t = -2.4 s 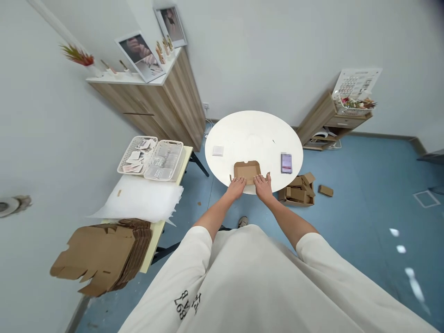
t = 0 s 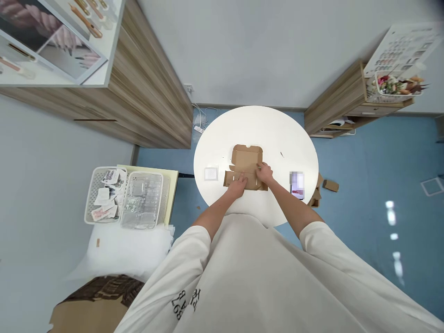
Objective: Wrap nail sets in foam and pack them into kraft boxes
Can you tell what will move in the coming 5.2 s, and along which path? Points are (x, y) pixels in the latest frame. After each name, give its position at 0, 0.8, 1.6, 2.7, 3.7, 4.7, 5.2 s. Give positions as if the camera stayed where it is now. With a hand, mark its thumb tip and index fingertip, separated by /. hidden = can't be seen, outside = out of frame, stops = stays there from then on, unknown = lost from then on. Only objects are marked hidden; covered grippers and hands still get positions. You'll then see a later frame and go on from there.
left hand: (242, 189)/(247, 179) (241, 191)/(246, 184) (225, 187)/(226, 175) (233, 191)/(239, 182) (233, 191)/(237, 183) (234, 188)/(241, 174) (234, 188)/(241, 175)
right hand: (258, 169)/(258, 164) (256, 177)/(256, 170) (249, 188)/(251, 172) (249, 189)/(251, 172) (249, 189)/(251, 171) (260, 187)/(263, 176) (254, 186)/(258, 173)

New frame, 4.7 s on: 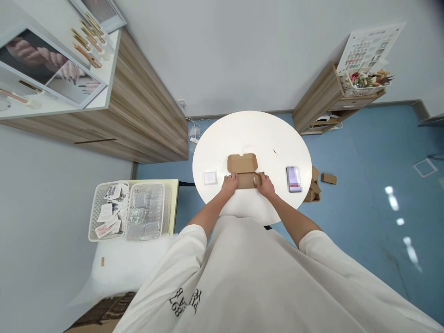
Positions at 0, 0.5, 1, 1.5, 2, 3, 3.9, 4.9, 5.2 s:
clear case with white nail set card: (210, 178) (210, 178) (210, 178) (210, 178) (210, 178) (210, 178) (246, 183) (242, 181) (242, 181)
left hand: (234, 188)/(239, 174) (234, 188)/(238, 175) (233, 188)/(238, 176) (234, 189)/(238, 177) (235, 189)/(239, 176) (212, 179)/(206, 177) (242, 184)/(243, 181) (238, 172)/(236, 168) (232, 166)/(234, 170)
right hand: (258, 184)/(260, 173) (252, 183)/(254, 171) (256, 186)/(254, 185) (256, 187)/(255, 185) (253, 188)/(249, 174) (253, 187)/(249, 172) (253, 187)/(252, 169) (255, 171)/(254, 168) (259, 166)/(254, 170)

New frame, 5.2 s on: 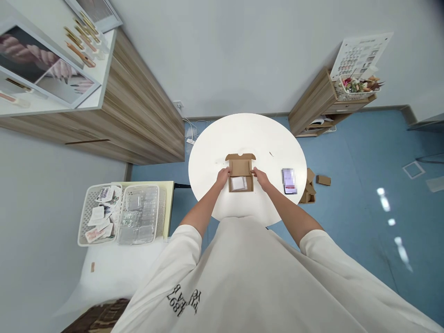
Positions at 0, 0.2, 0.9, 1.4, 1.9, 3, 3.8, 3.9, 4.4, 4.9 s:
kraft cardboard mailer box: (241, 174) (240, 176) (239, 186) (239, 185) (239, 185) (239, 182) (239, 182) (239, 181) (237, 182) (236, 188)
left hand: (228, 168)/(230, 172) (222, 164)/(227, 169) (228, 181)/(228, 180) (227, 194)/(230, 188) (231, 196)/(229, 182) (227, 182)/(230, 176) (229, 192)/(229, 176) (228, 192)/(228, 175) (226, 187)/(227, 177) (224, 198)/(224, 188)
right hand: (255, 168)/(251, 172) (261, 165)/(252, 170) (253, 179)/(249, 179) (251, 193)/(249, 188) (247, 195)/(248, 185) (254, 185)/(250, 175) (246, 192)/(251, 178) (246, 191)/(251, 178) (249, 182)/(250, 178) (249, 195)/(250, 190)

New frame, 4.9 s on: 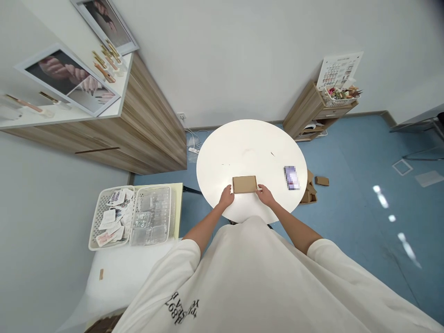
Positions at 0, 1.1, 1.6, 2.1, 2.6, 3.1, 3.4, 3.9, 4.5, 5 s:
kraft cardboard mailer box: (244, 184) (270, 180) (316, 188) (344, 193) (348, 193) hidden hidden hidden hidden hidden
left hand: (233, 195)/(232, 185) (262, 189)/(259, 179) (307, 198)/(303, 186) unknown
right hand: (257, 190)/(257, 186) (281, 188)/(279, 184) (329, 196)/(326, 193) (358, 201)/(354, 197) (345, 199)/(340, 196) (320, 194)/(315, 190) (298, 193)/(294, 190) (251, 204)/(247, 201) (215, 210)/(210, 209) (184, 231)/(179, 230)

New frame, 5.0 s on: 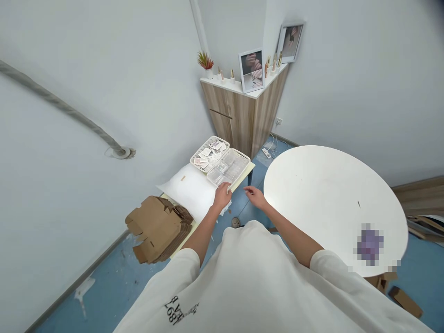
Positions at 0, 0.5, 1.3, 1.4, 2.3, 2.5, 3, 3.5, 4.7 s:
empty clear plastic hinged case: hidden (223, 183) (222, 182) (223, 180) (288, 195) (303, 206) (312, 216) (315, 218) (316, 215)
left hand: (229, 191)/(232, 184) (221, 190)/(223, 181) (220, 189)/(222, 176) (221, 185)/(222, 174) (283, 194)/(283, 195) (298, 204)/(298, 205) (308, 219)/(309, 219) (306, 218)/(306, 214) (313, 211)/(311, 207)
right hand: (247, 192)/(243, 189) (229, 184)/(227, 181) (226, 180)/(226, 178) (227, 179)/(226, 176) (295, 200)/(297, 201) (309, 210)/(312, 211) (320, 221)/(322, 221) (326, 229)/(324, 226) (326, 219)/(322, 216)

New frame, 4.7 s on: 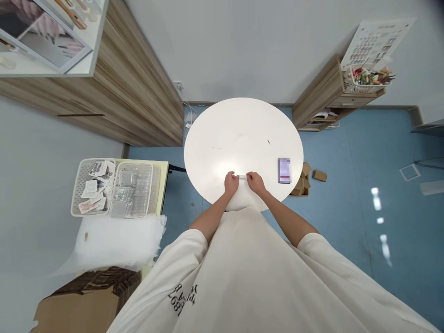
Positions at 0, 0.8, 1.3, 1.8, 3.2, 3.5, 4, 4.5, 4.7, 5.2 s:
left hand: (238, 176)/(236, 174) (238, 176)/(238, 175) (238, 176)/(238, 173) (234, 185)/(233, 177) (199, 185)/(198, 180) (162, 192)/(162, 185) (101, 203)/(100, 197) (93, 200)/(88, 199) (95, 198)/(87, 197) (95, 203)/(83, 200)
right hand: (249, 177)/(246, 176) (248, 180)/(245, 179) (250, 180)/(246, 179) (250, 178)/(247, 173) (219, 180)/(215, 177) (180, 185)/(175, 183) (120, 197)/(116, 197) (106, 196)/(102, 196) stops

